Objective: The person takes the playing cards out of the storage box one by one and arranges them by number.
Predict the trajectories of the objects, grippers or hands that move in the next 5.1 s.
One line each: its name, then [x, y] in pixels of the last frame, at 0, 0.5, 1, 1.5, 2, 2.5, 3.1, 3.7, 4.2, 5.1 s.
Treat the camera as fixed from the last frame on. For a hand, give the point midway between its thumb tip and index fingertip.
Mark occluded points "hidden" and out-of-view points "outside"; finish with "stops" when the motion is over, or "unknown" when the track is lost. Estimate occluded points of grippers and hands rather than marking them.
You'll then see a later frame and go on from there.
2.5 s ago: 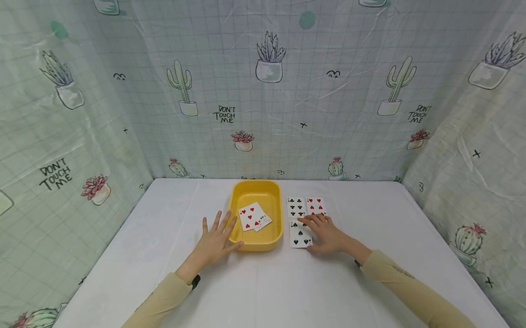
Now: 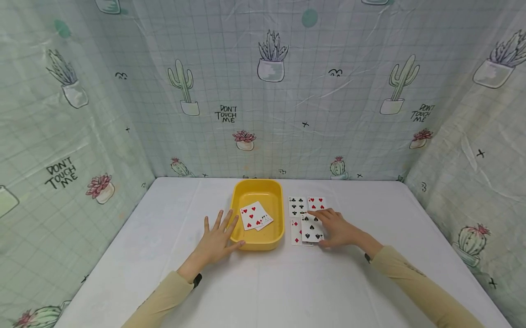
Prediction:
five of spades playing card: [312, 229] [322, 228] stops
right hand: [312, 228] [323, 229] [326, 230] [325, 231] [325, 232] [324, 231] [316, 219] [293, 213] [272, 212] [250, 213]

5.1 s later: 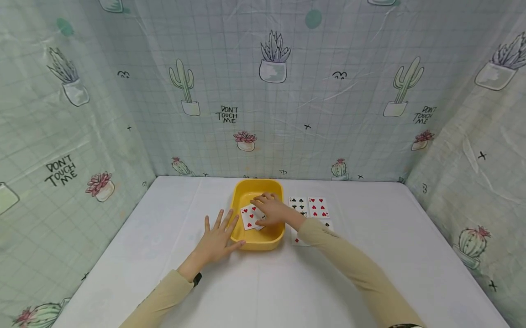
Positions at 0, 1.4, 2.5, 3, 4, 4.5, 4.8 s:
five of hearts playing card: [251, 216] [253, 217] [256, 217] [256, 217] [255, 213] [258, 209] [263, 207]

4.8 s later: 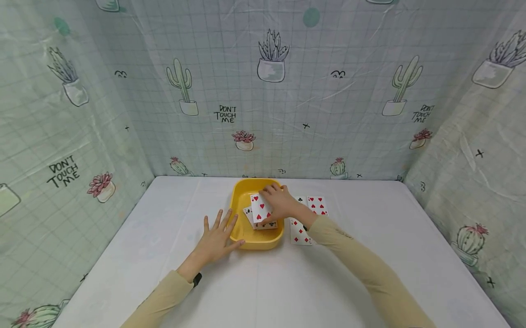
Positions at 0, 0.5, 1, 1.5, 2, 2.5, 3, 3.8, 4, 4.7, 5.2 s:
five of hearts playing card: [262, 207] [278, 207] [301, 213] [323, 222] [339, 229] [351, 233] stops
right hand: [258, 208] [275, 209] [298, 215] [320, 222] [336, 228] [348, 233] [349, 234] [347, 234] [347, 234] [346, 233] [337, 223]

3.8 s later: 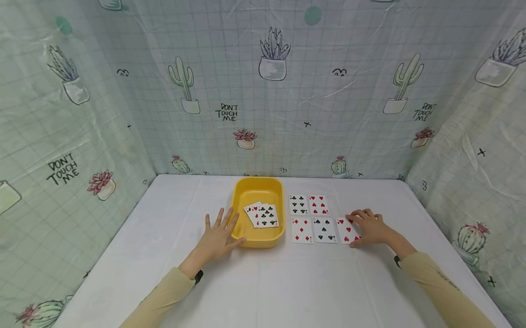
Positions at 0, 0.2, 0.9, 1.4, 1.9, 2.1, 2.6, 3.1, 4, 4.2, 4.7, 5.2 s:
right hand: [347, 232] [347, 232] [345, 231] [336, 221] [322, 216] [315, 212] [298, 203] [279, 204] [260, 213] stops

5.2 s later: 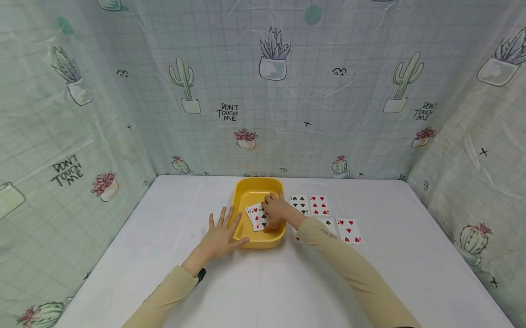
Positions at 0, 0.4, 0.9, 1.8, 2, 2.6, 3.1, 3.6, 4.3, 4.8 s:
seven of clubs playing card: [268, 215] [267, 214] [267, 211] [273, 205] [278, 206] [301, 215] [311, 227] [312, 248] [304, 260] [306, 262]
right hand: [260, 218] [260, 219] [259, 214] [267, 207] [272, 207] [293, 216] [303, 228] [303, 249] [294, 262] [295, 265]

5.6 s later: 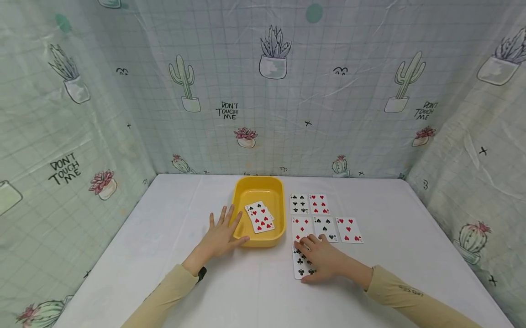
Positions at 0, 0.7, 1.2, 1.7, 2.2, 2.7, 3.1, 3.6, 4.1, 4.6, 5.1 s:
right hand: [295, 264] [297, 254] [297, 239] [291, 224] [277, 217] [266, 212] [259, 213] [253, 220] stops

